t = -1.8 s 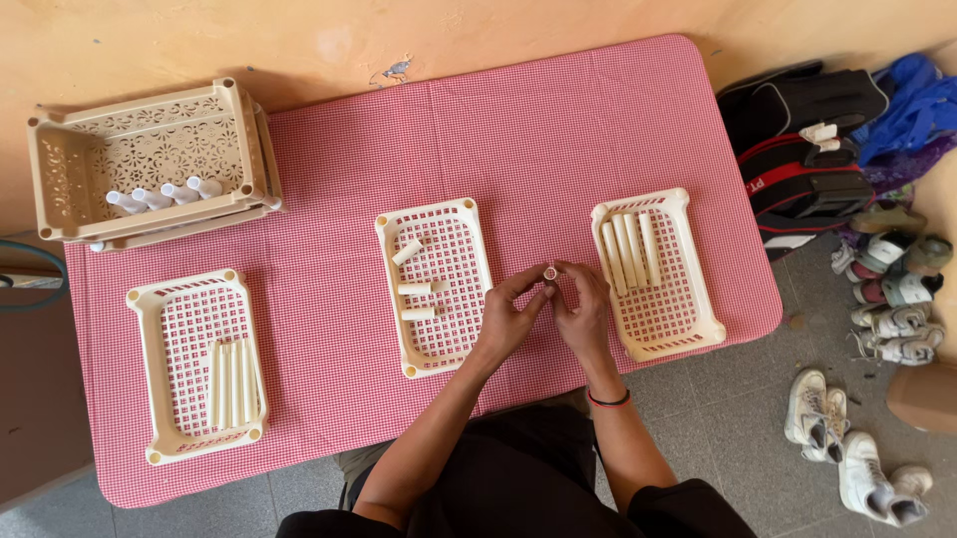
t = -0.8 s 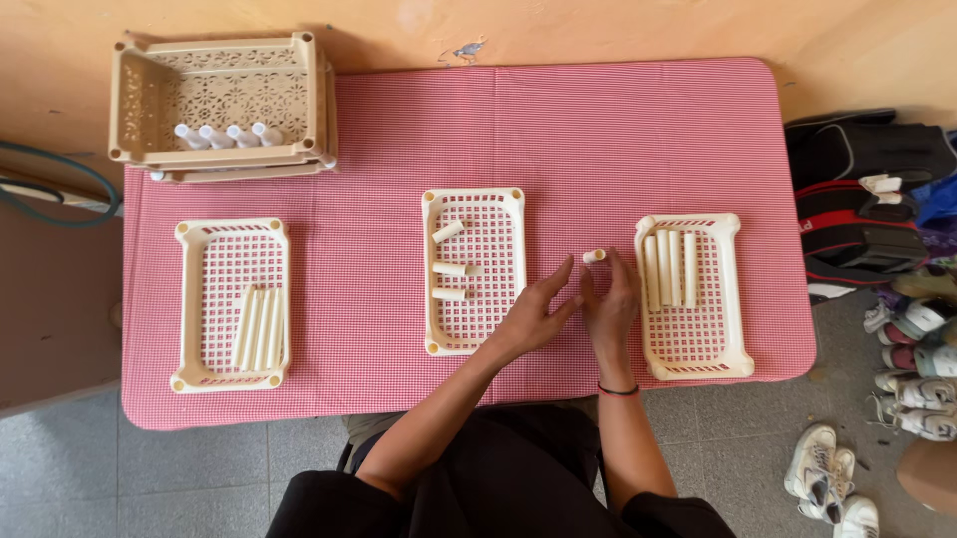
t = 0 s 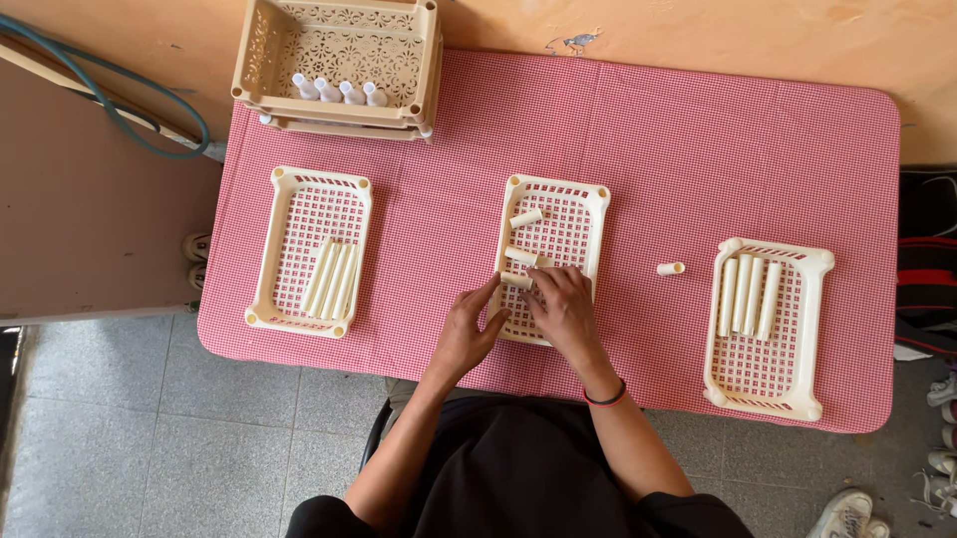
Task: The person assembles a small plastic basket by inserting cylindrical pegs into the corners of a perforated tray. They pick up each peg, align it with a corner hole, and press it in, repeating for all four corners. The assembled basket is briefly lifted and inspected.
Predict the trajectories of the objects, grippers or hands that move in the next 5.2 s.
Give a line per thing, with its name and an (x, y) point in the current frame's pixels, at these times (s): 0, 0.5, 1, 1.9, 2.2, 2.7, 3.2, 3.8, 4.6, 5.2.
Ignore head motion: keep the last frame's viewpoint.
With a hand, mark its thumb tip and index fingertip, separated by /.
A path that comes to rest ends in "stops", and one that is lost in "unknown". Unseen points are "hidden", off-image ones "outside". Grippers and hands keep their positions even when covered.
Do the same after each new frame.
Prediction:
short white cylindrical peg: (516, 279) (532, 284) (544, 295) (551, 292) (564, 293) (631, 296) (667, 289) stops
left hand: (507, 313)/(497, 273) (515, 318)/(508, 278) (535, 327)/(530, 290) (527, 316)/(531, 285) (541, 327)/(548, 295) (615, 323)/(625, 290) (668, 321)/(673, 282) (669, 314)/(673, 277) (544, 295)/(535, 253) (504, 291)/(495, 257)
right hand: (525, 297)/(533, 273) (540, 299)/(545, 282) (546, 310)/(554, 290) (550, 308)/(562, 291) (564, 308)/(574, 288) (628, 303)/(641, 288) (669, 295)/(680, 283) (664, 285)/(682, 272) (606, 287)/(625, 271) (527, 277)/(538, 252)

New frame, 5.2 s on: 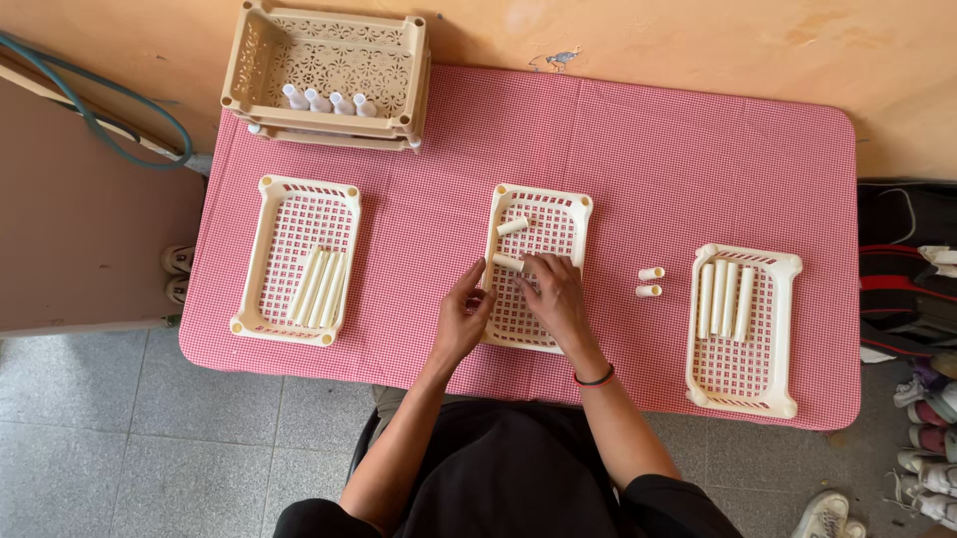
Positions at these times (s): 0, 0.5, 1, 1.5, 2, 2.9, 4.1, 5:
short white cylindrical peg: (508, 262) (508, 266) (502, 273) (486, 282) (518, 282) (639, 311) (651, 302) (651, 302)
left hand: (493, 295)/(484, 262) (491, 297)/(485, 264) (489, 306)/(487, 272) (493, 308)/(499, 289) (501, 306)/(499, 275) (628, 344)/(639, 303) (637, 336)/(632, 285) (510, 268)/(498, 232)
right hand: (515, 282)/(526, 258) (514, 276)/(519, 262) (508, 287)/(515, 267) (479, 294)/(487, 261) (522, 298)/(528, 280) (632, 314)/(648, 302) (653, 310)/(687, 302) (528, 239)/(536, 214)

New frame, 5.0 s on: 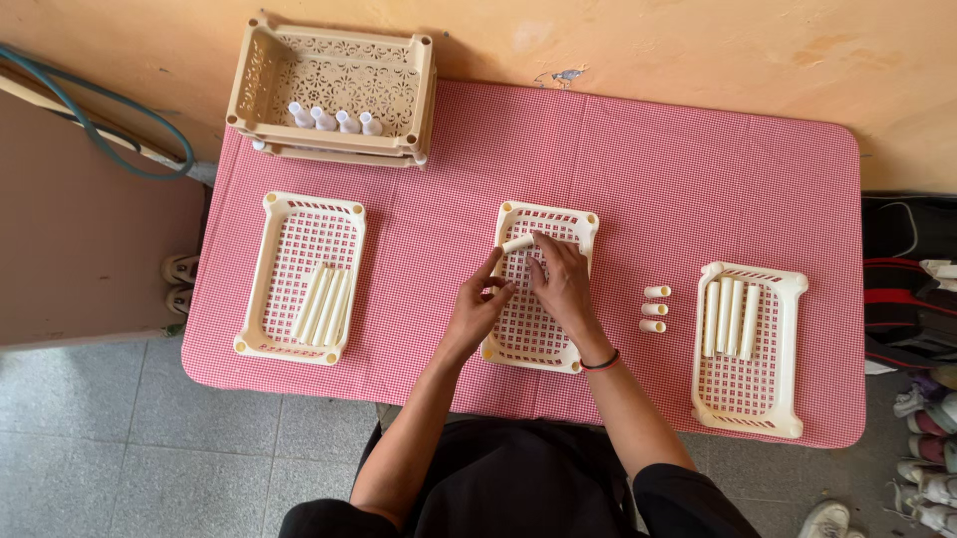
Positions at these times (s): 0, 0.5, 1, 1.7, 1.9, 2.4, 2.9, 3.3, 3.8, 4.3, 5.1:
short white cylindrical peg: (517, 244) (516, 239) (508, 258) (505, 283) (508, 292) (513, 299) (578, 326) (661, 358) stops
left hand: (509, 290)/(497, 253) (514, 279)/(497, 239) (502, 298)/(487, 257) (502, 320)/(485, 280) (507, 327)/(500, 289) (507, 329)/(505, 295) (578, 331)/(570, 311) (658, 378)/(667, 346) (666, 377)/(659, 335) (577, 405)/(574, 380) (498, 372)/(506, 355)
right hand: (528, 260)/(536, 235) (524, 256)/(529, 231) (518, 274)/(520, 253) (514, 301)/(524, 270) (504, 310)/(520, 274) (508, 316)/(521, 286) (583, 341)/(595, 322) (648, 360)/(663, 341) (649, 350)/(673, 336) (635, 358)/(655, 354) (569, 242)/(584, 210)

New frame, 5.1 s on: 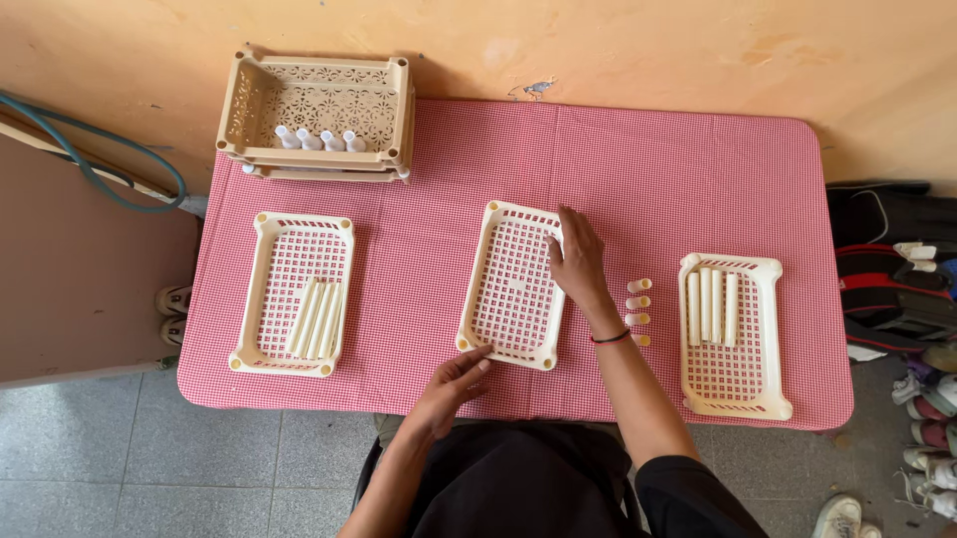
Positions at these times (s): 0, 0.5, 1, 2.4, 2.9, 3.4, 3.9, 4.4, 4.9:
cream perforated plastic tray: (516, 284) (494, 276) (497, 277) (498, 284) (492, 281) (502, 281) (505, 292) (504, 294) (495, 291)
left hand: (485, 365)/(493, 350) (440, 322)/(432, 297) (447, 332)/(415, 288) (453, 312)/(397, 269) (554, 339)/(540, 288) (516, 329)/(503, 292) (461, 321)/(439, 285) (488, 327)/(444, 278) (539, 334)/(534, 293)
right hand: (549, 238)/(560, 207) (545, 288)/(571, 253) (538, 325)/(574, 276) (550, 317)/(579, 276) (532, 319)/(557, 278) (538, 316)/(575, 278) (549, 321)/(579, 279) (547, 322)/(574, 283) (526, 327)/(551, 292)

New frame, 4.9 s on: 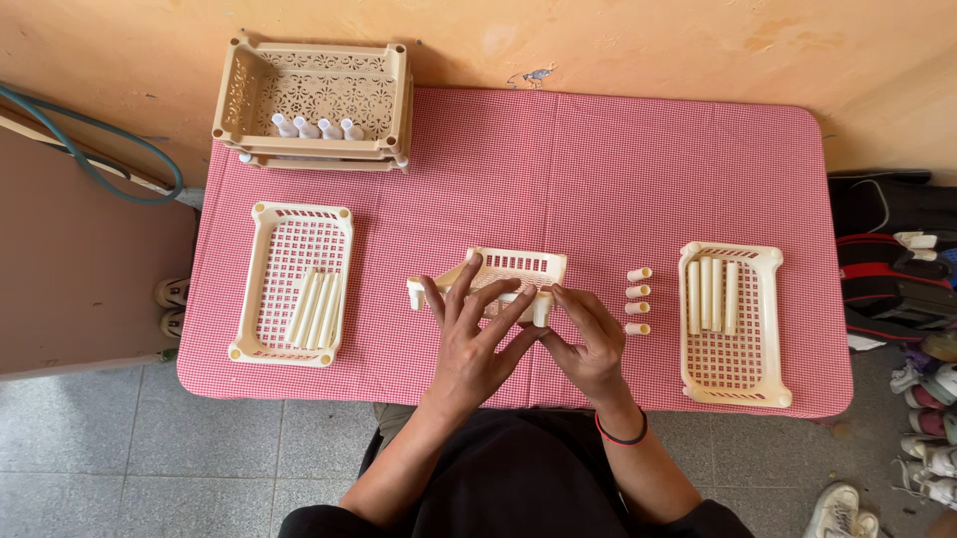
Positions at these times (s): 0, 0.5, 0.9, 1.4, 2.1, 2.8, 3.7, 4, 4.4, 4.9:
cream perforated plastic tray: (496, 287) (506, 293) (512, 292) (505, 291) (497, 281) (512, 281) (513, 289) (500, 289) (520, 289) (513, 288)
left hand: (542, 331)/(537, 290) (484, 324)/(467, 290) (436, 320)/(417, 290) (429, 305)/(397, 261) (564, 339)/(561, 298) (525, 320)/(510, 284) (502, 326)/(440, 279) (546, 344)/(528, 299) (511, 337)/(478, 294) (448, 318)/(412, 272)
right hand: (528, 323)/(553, 289) (547, 311)/(564, 283) (563, 308)/(615, 269) (567, 313)/(602, 273) (542, 314)/(575, 279) (559, 310)/(597, 275) (556, 313)/(566, 290) (531, 321)/(537, 298) (552, 300)/(579, 274) (581, 303)/(633, 263)

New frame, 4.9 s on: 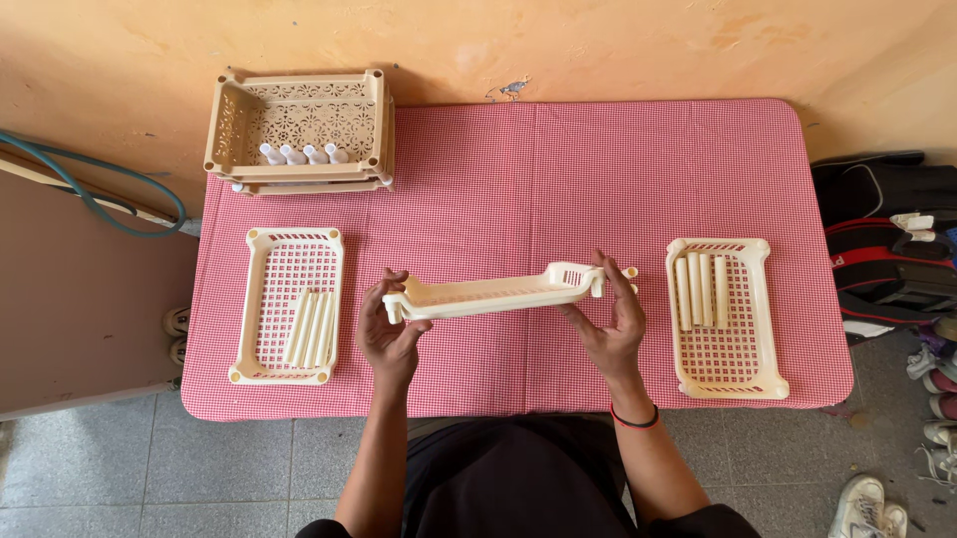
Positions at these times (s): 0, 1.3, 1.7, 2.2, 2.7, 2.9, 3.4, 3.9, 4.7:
cream perforated plastic tray: (492, 294) (503, 304) (504, 300) (503, 300) (501, 301) (495, 297) (502, 278) (504, 264) (513, 255)
left hand: (432, 328)/(393, 285) (439, 309)/(426, 290) (443, 306)/(431, 291) (435, 330)/(429, 324) (483, 363)/(474, 350) (477, 355)/(463, 338) (469, 312)/(464, 290) (476, 294)/(464, 272) (535, 343)/(531, 314)
right hand: (560, 304)/(604, 261) (545, 312)/(556, 282) (542, 309)/(567, 280) (544, 306)/(580, 265) (534, 276)/(543, 253) (542, 279)/(546, 260) (556, 310)/(568, 283) (549, 314)/(564, 286) (612, 333)/(628, 318)

